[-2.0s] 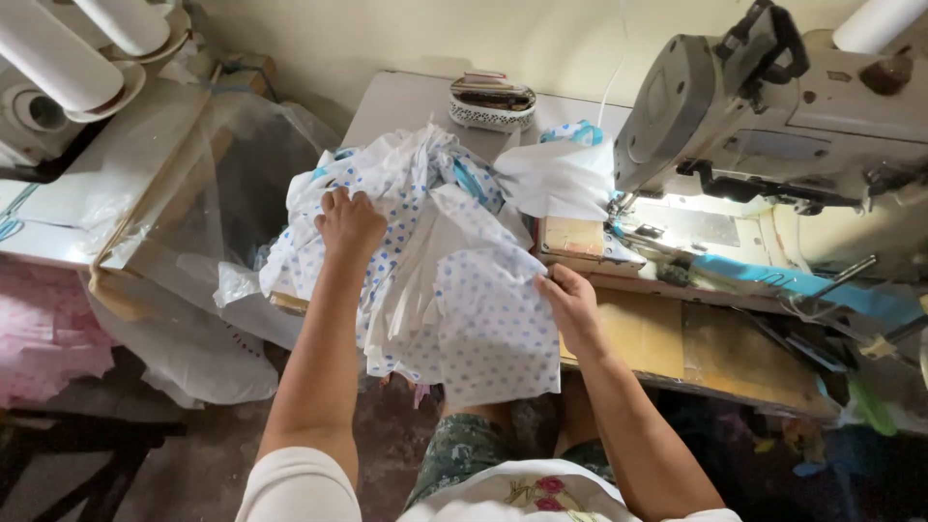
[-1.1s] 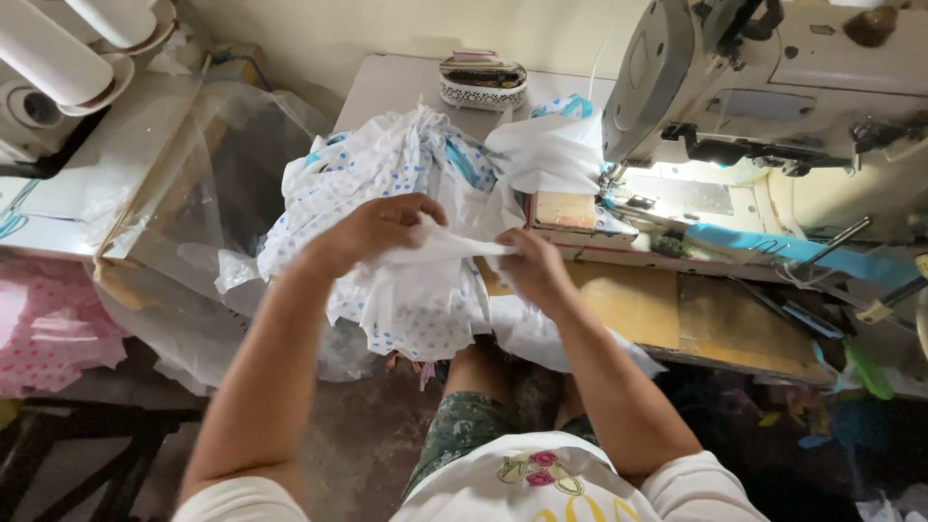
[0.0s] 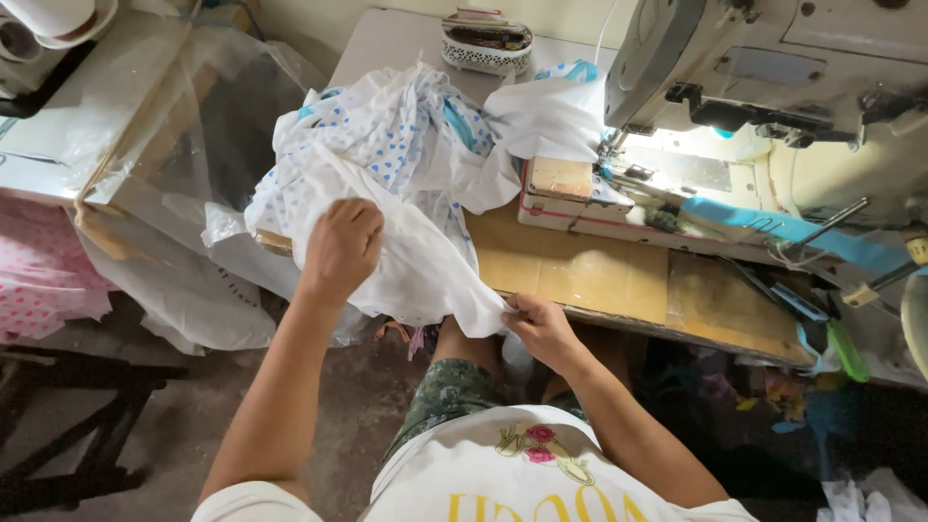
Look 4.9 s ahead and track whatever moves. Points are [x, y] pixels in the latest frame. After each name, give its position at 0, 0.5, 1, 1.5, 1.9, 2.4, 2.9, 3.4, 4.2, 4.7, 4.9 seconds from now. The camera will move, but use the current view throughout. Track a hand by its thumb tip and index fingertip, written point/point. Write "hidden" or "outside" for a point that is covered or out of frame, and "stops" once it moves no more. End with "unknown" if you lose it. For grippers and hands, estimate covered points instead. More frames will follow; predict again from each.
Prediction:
white and blue-dotted garment piece: [406, 254] [412, 260] [392, 237] [393, 229] [439, 267] [502, 218] [505, 226] [569, 183] [577, 244] [566, 222] [557, 226]
left hand: [376, 230]/[375, 235] [390, 208]/[397, 212] [411, 278]/[424, 257] [427, 279]/[432, 261] [455, 196]/[472, 184] [581, 187]/[592, 185] [609, 195]/[612, 160] [538, 169]/[527, 161] [527, 287]/[544, 294] [519, 293]/[532, 281] [535, 239]/[539, 226]
right hand: [503, 317]/[504, 316] [500, 314]/[503, 320] [500, 312]/[497, 317] [490, 314]/[492, 317] [511, 299]/[512, 302] [597, 278]/[589, 281] [612, 281]/[606, 287] [594, 258]/[589, 269] [671, 330]/[662, 337] [595, 241]/[587, 249] [602, 248]/[592, 258]

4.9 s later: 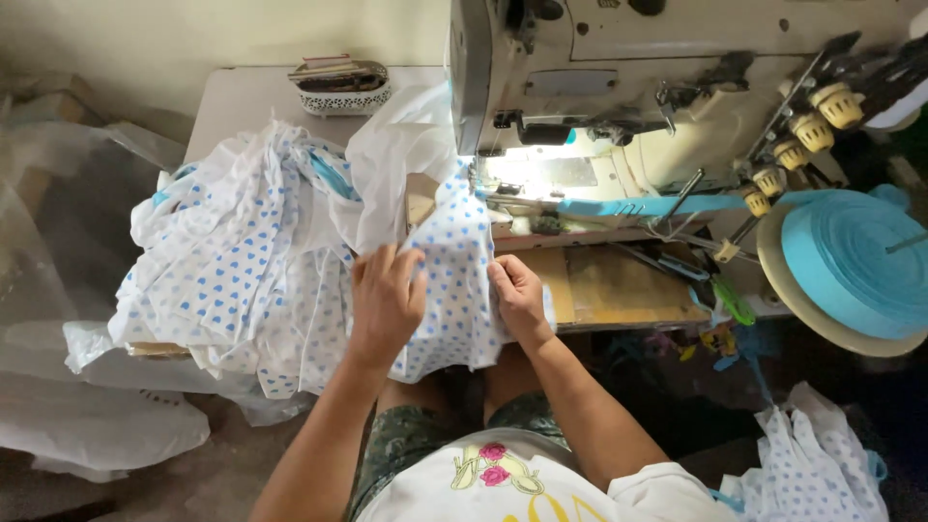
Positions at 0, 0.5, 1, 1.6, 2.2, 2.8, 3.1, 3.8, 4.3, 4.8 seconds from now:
white and blue-dotted garment piece: [442, 254] [440, 197] [409, 137] [422, 272] [378, 279] [416, 266] [423, 271] [442, 239] [457, 240] [439, 241]
left hand: [421, 275]/[422, 261] [438, 156]/[439, 132] [438, 162]/[450, 143] [457, 331]/[459, 318] [424, 334]/[426, 325] [427, 215]/[441, 196] [460, 239]/[463, 200] [469, 248]/[472, 213] [431, 162]/[433, 130] [421, 310]/[415, 291]
right hand: [493, 263]/[486, 275] [490, 239]/[481, 245] [478, 225]/[471, 207] [485, 260]/[441, 269] [409, 318]/[368, 278] [432, 298]/[430, 293] [502, 294]/[501, 300] [513, 301]/[511, 306] [474, 275]/[478, 286] [472, 276]/[478, 269]

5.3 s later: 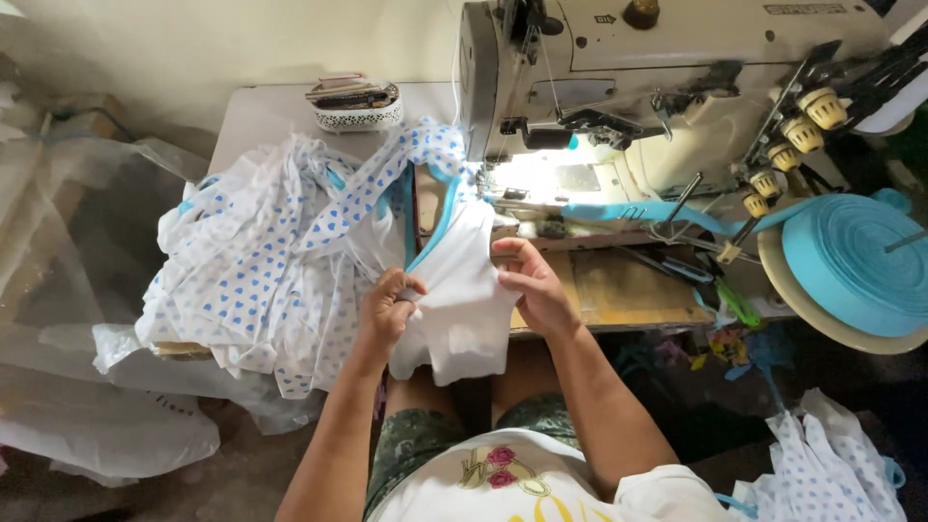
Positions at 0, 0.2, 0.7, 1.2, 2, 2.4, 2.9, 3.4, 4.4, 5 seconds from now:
white and blue-dotted garment piece: [457, 268] [459, 269] [433, 208] [404, 155] [392, 120] stops
white and blue-dotted garment piece: hidden hidden hidden hidden [258, 279] [291, 258] [270, 249] [181, 266] [356, 264] [382, 242]
left hand: [412, 308]/[425, 295] [414, 308]/[437, 301] [416, 162]/[422, 167] [362, 110]/[361, 92] [294, 274]/[292, 256] [233, 200]/[231, 187] [223, 205]/[219, 198] outside [417, 181]/[415, 167] [442, 220]/[452, 223]
right hand: [500, 277]/[499, 245] [509, 291]/[505, 269] [495, 226]/[486, 215] [413, 314]/[399, 312] [366, 256]/[360, 235] [375, 268]/[366, 251] [310, 222]/[322, 179] [328, 253]/[328, 250] [452, 333]/[456, 341] [471, 308]/[465, 305]

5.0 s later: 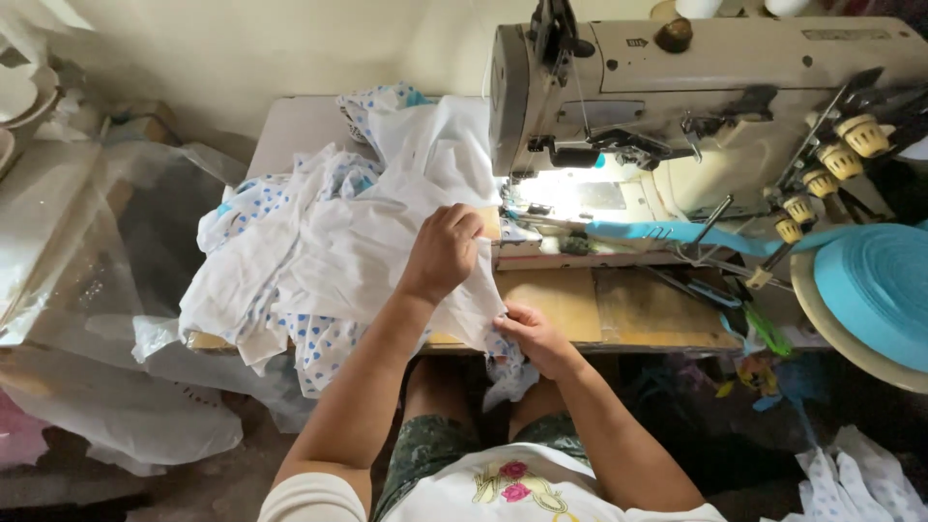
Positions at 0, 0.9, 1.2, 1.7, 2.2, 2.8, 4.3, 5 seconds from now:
white and blue-dotted garment piece: [406, 254] [413, 264] [417, 270] [421, 267] [470, 225] [486, 263] [454, 190] [454, 261]
left hand: [465, 235]/[475, 238] [440, 181]/[446, 185] [471, 241]/[483, 231] [509, 244]/[510, 218] [441, 266]/[437, 236] [464, 338]/[472, 337] [484, 211]/[491, 192] [441, 301]/[452, 288]
right hand: [490, 322]/[484, 319] [490, 283]/[491, 286] [506, 314]/[508, 319] [534, 312]/[532, 319] [525, 295]/[523, 304] [511, 312]/[511, 294] [522, 257]/[518, 239] [516, 273]/[493, 265]

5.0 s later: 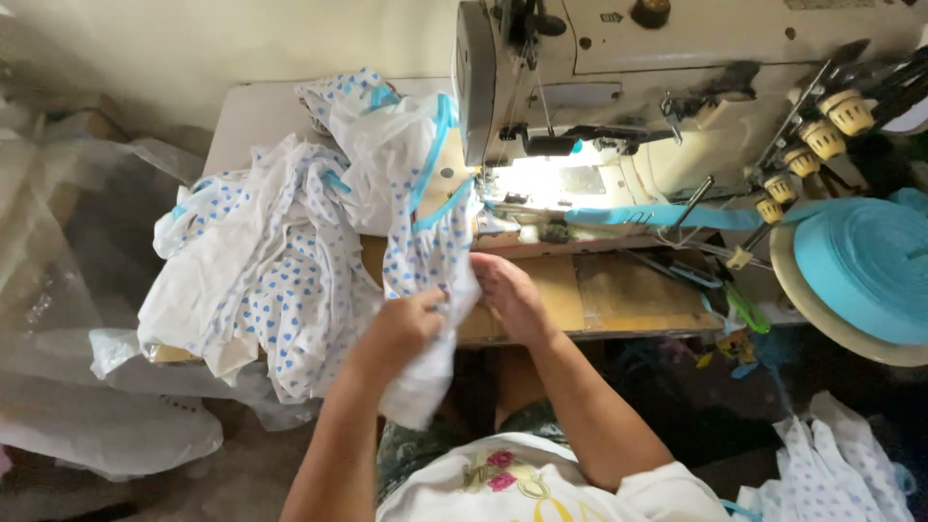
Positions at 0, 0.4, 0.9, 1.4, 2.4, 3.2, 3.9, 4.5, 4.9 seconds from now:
white and blue-dotted garment piece: [348, 104] [348, 104] [348, 104] [348, 104] [348, 104] [348, 104] [348, 104] [321, 133] hidden
white and blue-dotted garment piece: [428, 254] [473, 295] [502, 265] [349, 288] [444, 260] [450, 255] [458, 249] [428, 194] [388, 139]
left hand: [415, 297]/[426, 282] [422, 301]/[417, 295] [417, 310]/[410, 301] [411, 349]/[422, 341] [463, 238]/[466, 211] [471, 233]/[459, 202] [442, 325]/[449, 322] [390, 192]/[376, 147] [340, 120]/[313, 46]
right hand: [493, 263]/[469, 255] [562, 317]/[553, 300] [601, 290]/[622, 264] [360, 262]/[327, 212] [510, 301]/[507, 307] [513, 311]/[510, 318] [506, 294]/[508, 260] [502, 265]/[493, 246] [474, 305]/[466, 300]

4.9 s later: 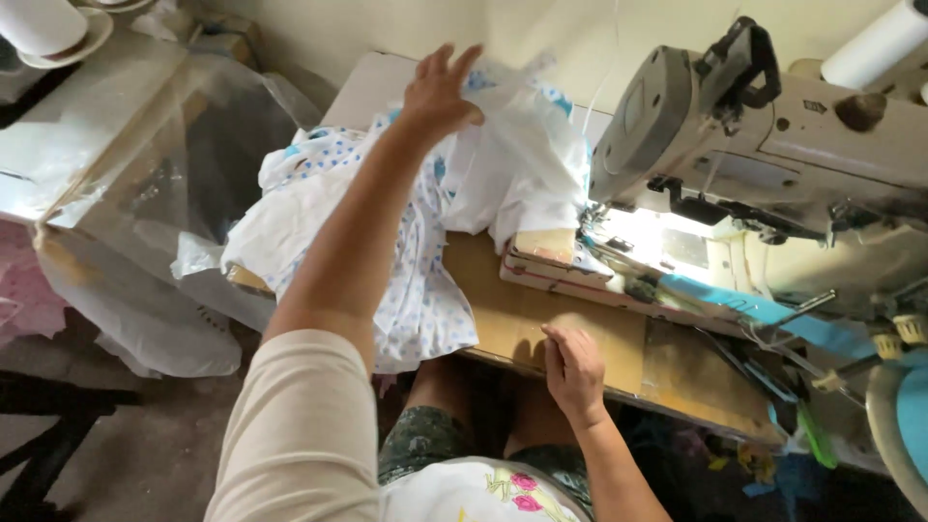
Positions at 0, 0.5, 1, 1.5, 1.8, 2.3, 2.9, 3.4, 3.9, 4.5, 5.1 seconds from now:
white and blue-dotted garment piece: [297, 225] [297, 229] [379, 508] [369, 307] [371, 314] [370, 316] [473, 304] [494, 313] [538, 278] [579, 288] [570, 307]
left hand: [477, 122]/[478, 47] [322, 191]/[317, 180] [415, 503]/[471, 483] [319, 262]/[330, 244] [378, 275]/[404, 253] [377, 235]/[385, 242] [571, 256]/[587, 244] [583, 273]/[593, 248] [502, 327]/[521, 305] [558, 239]/[564, 206] [500, 346]/[527, 341]
right hand: [549, 338]/[542, 331] [546, 341]/[537, 333] [452, 408]/[443, 366] [483, 373]/[483, 324] [475, 399]/[471, 348] [469, 395]/[469, 357] [546, 362]/[540, 360] [592, 368]/[587, 367] [580, 354]/[580, 361] [581, 294]/[575, 299] [704, 375]/[711, 356]

